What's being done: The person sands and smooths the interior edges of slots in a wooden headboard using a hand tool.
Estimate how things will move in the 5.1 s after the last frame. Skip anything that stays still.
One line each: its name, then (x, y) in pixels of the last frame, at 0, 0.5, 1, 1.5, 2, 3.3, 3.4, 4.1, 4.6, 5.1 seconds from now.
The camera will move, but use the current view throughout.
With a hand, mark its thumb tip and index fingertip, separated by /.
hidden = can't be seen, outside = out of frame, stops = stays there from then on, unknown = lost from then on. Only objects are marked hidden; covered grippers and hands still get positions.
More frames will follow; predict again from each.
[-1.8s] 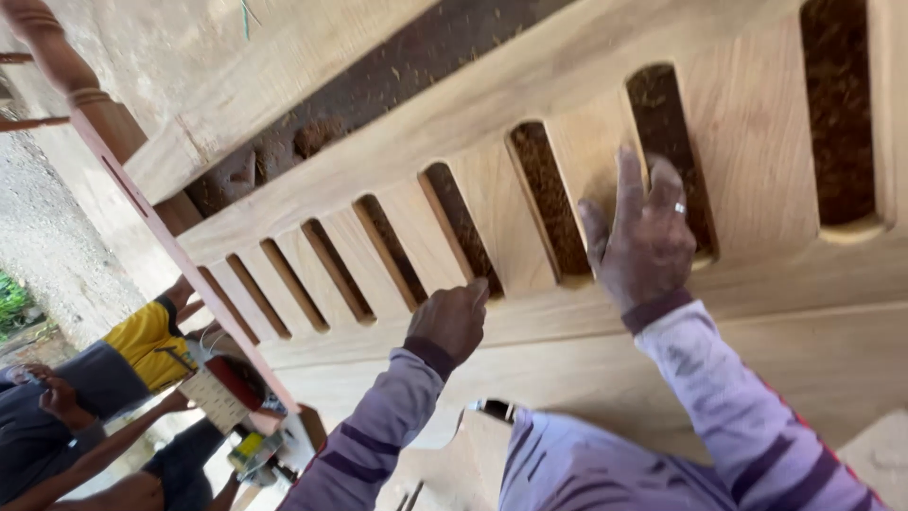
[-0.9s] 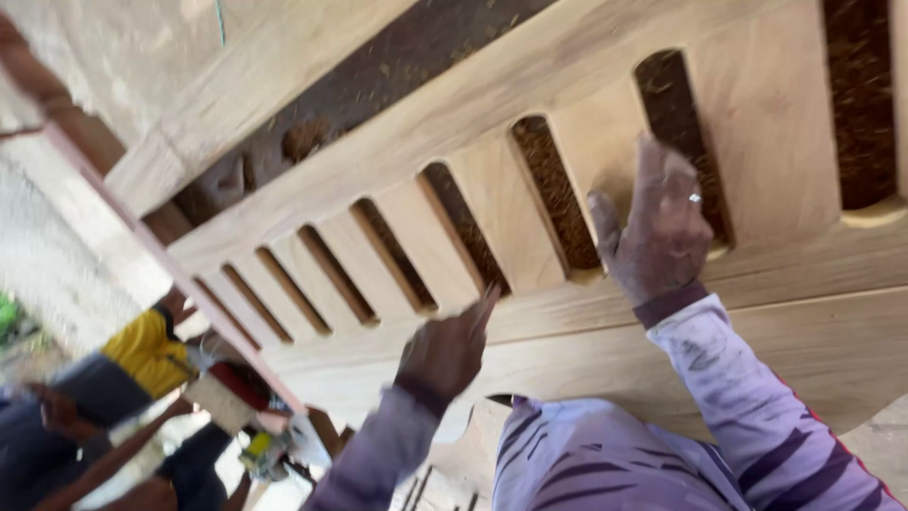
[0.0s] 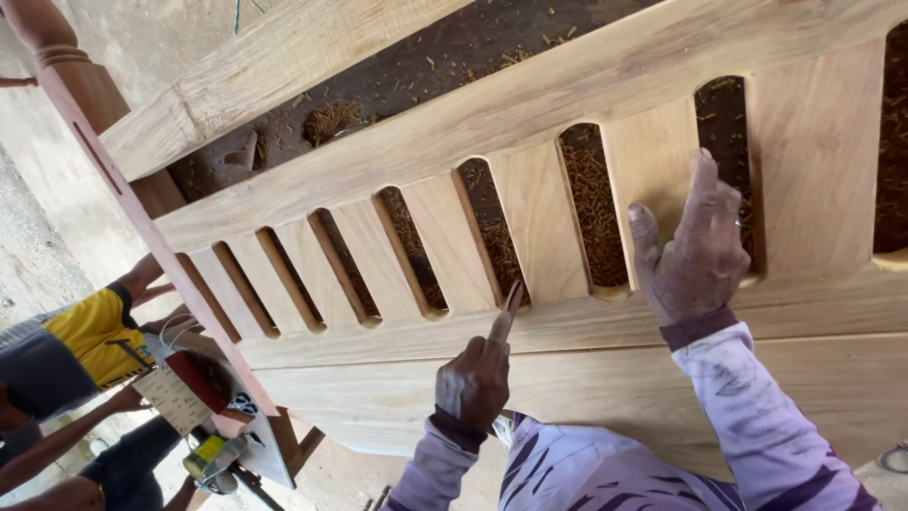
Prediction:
reddish sandpaper-wrapped stick: (512, 298) (505, 290) (499, 292) (508, 307) (513, 308) (513, 284) (510, 297) (520, 288) (522, 281) (511, 303)
left hand: (503, 343)/(499, 307) (504, 322)/(496, 283) (497, 336)/(499, 299) (499, 345)/(502, 303) (494, 342)/(497, 305) (495, 331)/(504, 298) (489, 338)/(502, 295) (497, 340)/(519, 290) (503, 341)/(515, 290) (492, 345)/(506, 302)
right hand: (631, 203)/(711, 156) (627, 205)/(707, 157) (625, 207)/(701, 162) (636, 202)/(710, 152) (657, 197)/(718, 151) (569, 304)/(600, 277) (571, 301)/(604, 274) (576, 297)/(608, 269) stops

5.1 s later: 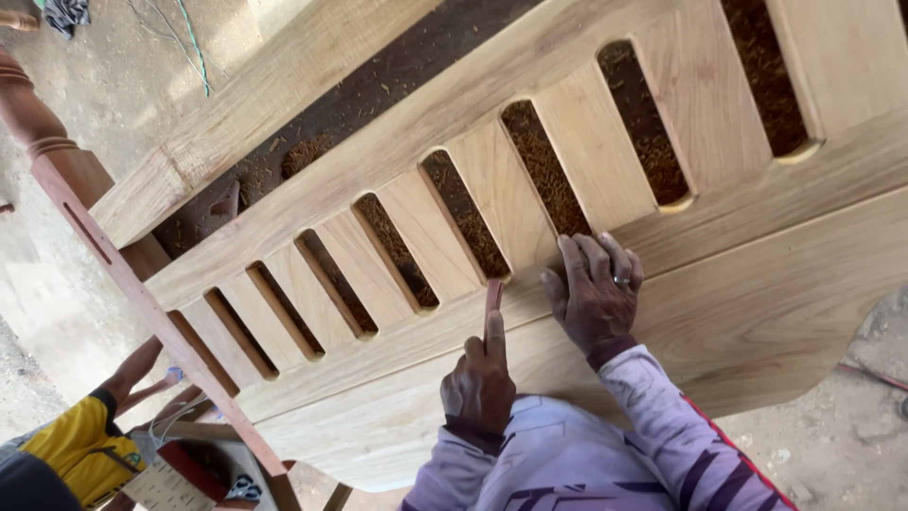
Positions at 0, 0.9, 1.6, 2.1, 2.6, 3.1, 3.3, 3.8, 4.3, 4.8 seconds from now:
reddish sandpaper-wrapped stick: (494, 297) (492, 300) (493, 280) (492, 293) (476, 307) (500, 280) (499, 287) (503, 284) (454, 367) (446, 305)
left hand: (484, 343)/(489, 294) (477, 350)/(487, 309) (481, 334)/(491, 301) (477, 349)/(491, 313) (467, 334)/(476, 290) (474, 319)/(500, 274) (474, 318)/(501, 273) (481, 308)/(497, 286) (482, 301)/(497, 288) (438, 325)/(455, 278)
right hand: (543, 271)/(565, 239) (543, 274)/(565, 241) (544, 272)/(565, 238) (545, 273)/(565, 239) (547, 273)/(567, 240) (553, 266)/(572, 236) (555, 264)/(575, 233) (555, 267)/(573, 235) (553, 267)/(571, 236) (524, 322)/(526, 283)

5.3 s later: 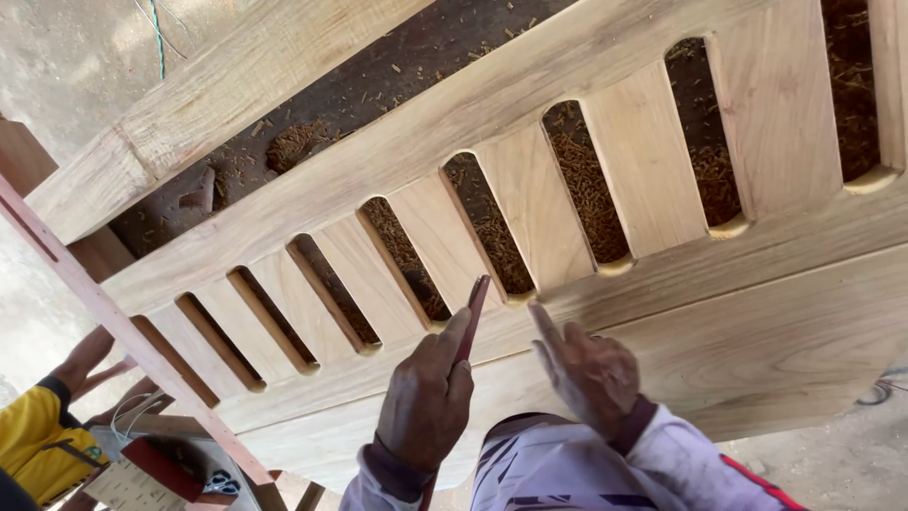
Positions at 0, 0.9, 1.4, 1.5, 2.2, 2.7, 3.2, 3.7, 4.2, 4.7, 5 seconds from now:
reddish sandpaper-wrapped stick: (467, 334) (524, 298) (524, 306) (527, 281) (525, 303) (525, 330) (518, 328) (514, 326) (506, 314) (492, 335) (475, 341)
left hand: (461, 365)/(462, 308) (503, 353)/(524, 289) (512, 360)/(525, 295) (511, 331)/(525, 271) (503, 356)/(526, 292) (519, 358)/(520, 311) (511, 352)/(520, 306) (509, 347)/(514, 305) (510, 330)/(508, 282) (500, 359)/(487, 310) (485, 367)/(469, 319)
right hand: (543, 349)/(536, 301) (593, 322)/(602, 293) (593, 323)/(602, 294) (591, 327)/(602, 298) (593, 323)/(602, 294) (594, 321)/(603, 293) (592, 321)/(602, 293) (592, 321)/(600, 294) (593, 318)/(603, 291) (552, 344)/(557, 298) (529, 336)/(521, 292)

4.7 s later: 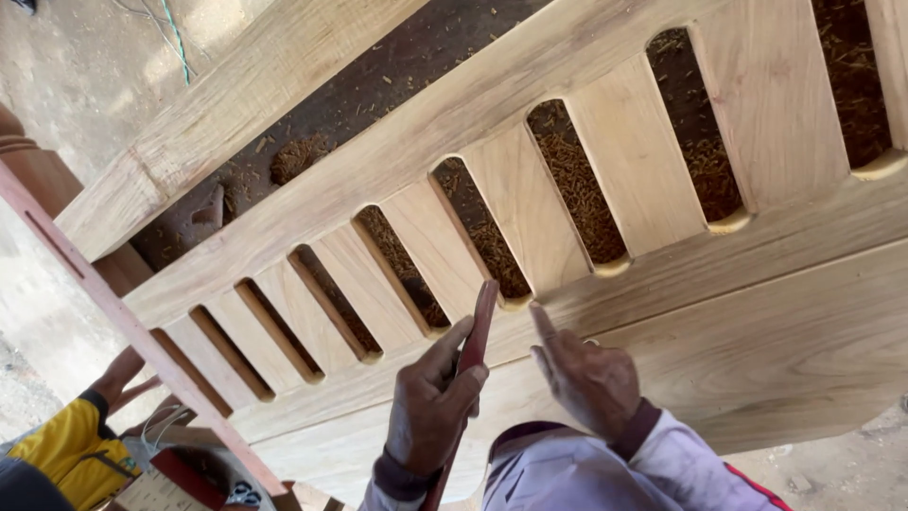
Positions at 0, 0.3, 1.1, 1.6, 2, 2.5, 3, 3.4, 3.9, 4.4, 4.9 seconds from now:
reddish sandpaper-wrapped stick: (472, 348) (457, 354) (501, 321) (469, 363) (443, 397) (468, 406) (487, 376) (495, 379) (510, 368) (527, 410) (567, 408)
left hand: (480, 371)/(468, 323) (467, 380)/(453, 332) (495, 331)/(514, 294) (503, 326)/(504, 323) (490, 330)/(493, 324) (499, 329)/(500, 330) (510, 308)/(509, 309) (511, 318)/(509, 317) (512, 311)/(510, 310) (523, 339)/(518, 318) (542, 331)/(513, 296)
right hand: (538, 354)/(538, 308) (516, 347)/(505, 304) (567, 310)/(576, 284) (638, 206)/(678, 168) (634, 176)/(667, 131) (628, 180)/(661, 143) (630, 177)/(665, 142) (632, 177)/(663, 139) stops

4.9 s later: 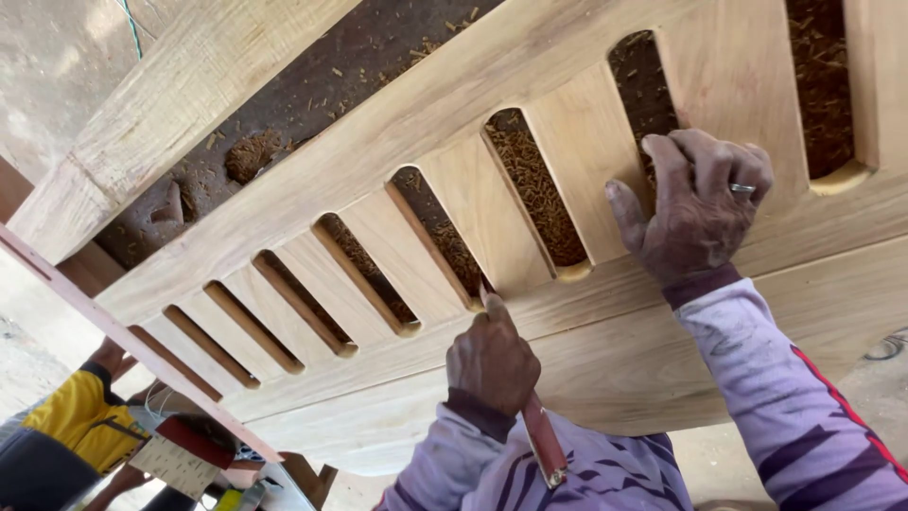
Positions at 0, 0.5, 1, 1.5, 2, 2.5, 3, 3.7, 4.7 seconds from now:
reddish sandpaper-wrapped stick: (535, 417) (543, 428) (563, 436) (540, 435) (490, 411) (547, 396) (555, 403) (497, 406) (487, 391)
left hand: (514, 339)/(487, 300) (527, 363)/(483, 305) (526, 357)/(493, 310) (513, 348)/(489, 304) (481, 351)/(474, 303) (504, 317)/(506, 303) (503, 317)/(482, 282) (480, 360)/(454, 310) (491, 325)/(501, 319)
right hand: (609, 184)/(654, 143) (612, 190)/(652, 148) (615, 191)/(650, 149) (619, 188)/(659, 148) (617, 192)/(656, 158) (623, 196)/(657, 160) (628, 193)/(658, 160) (620, 196)/(651, 165) (617, 197)/(690, 133)

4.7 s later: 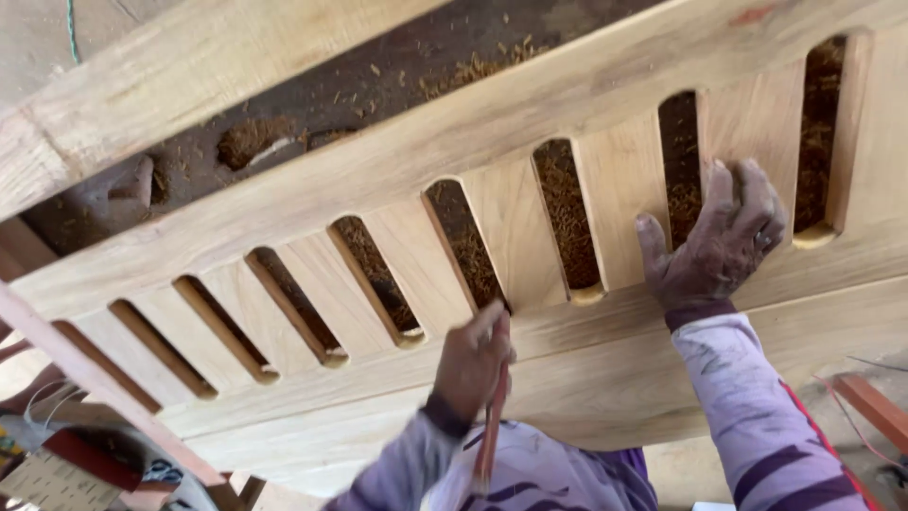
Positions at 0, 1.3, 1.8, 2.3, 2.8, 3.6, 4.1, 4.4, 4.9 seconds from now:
reddish sandpaper-wrapped stick: (495, 402) (483, 396) (483, 397) (498, 395) (482, 389) (454, 407) (449, 413) (442, 402) (458, 363)
left hand: (502, 335)/(511, 329) (497, 330)/(506, 306) (487, 353)/(503, 310) (504, 330)/(504, 296) (497, 319)/(507, 313) (482, 335)/(494, 297) (480, 338)/(495, 306) (481, 319)/(491, 296) (482, 312)/(481, 311)
right hand: (641, 219)/(718, 168) (644, 215)/(719, 171) (638, 208)/(716, 160) (642, 210)/(716, 161) (650, 205)/(717, 160) (646, 198)/(712, 154) (649, 194)/(715, 147) stops

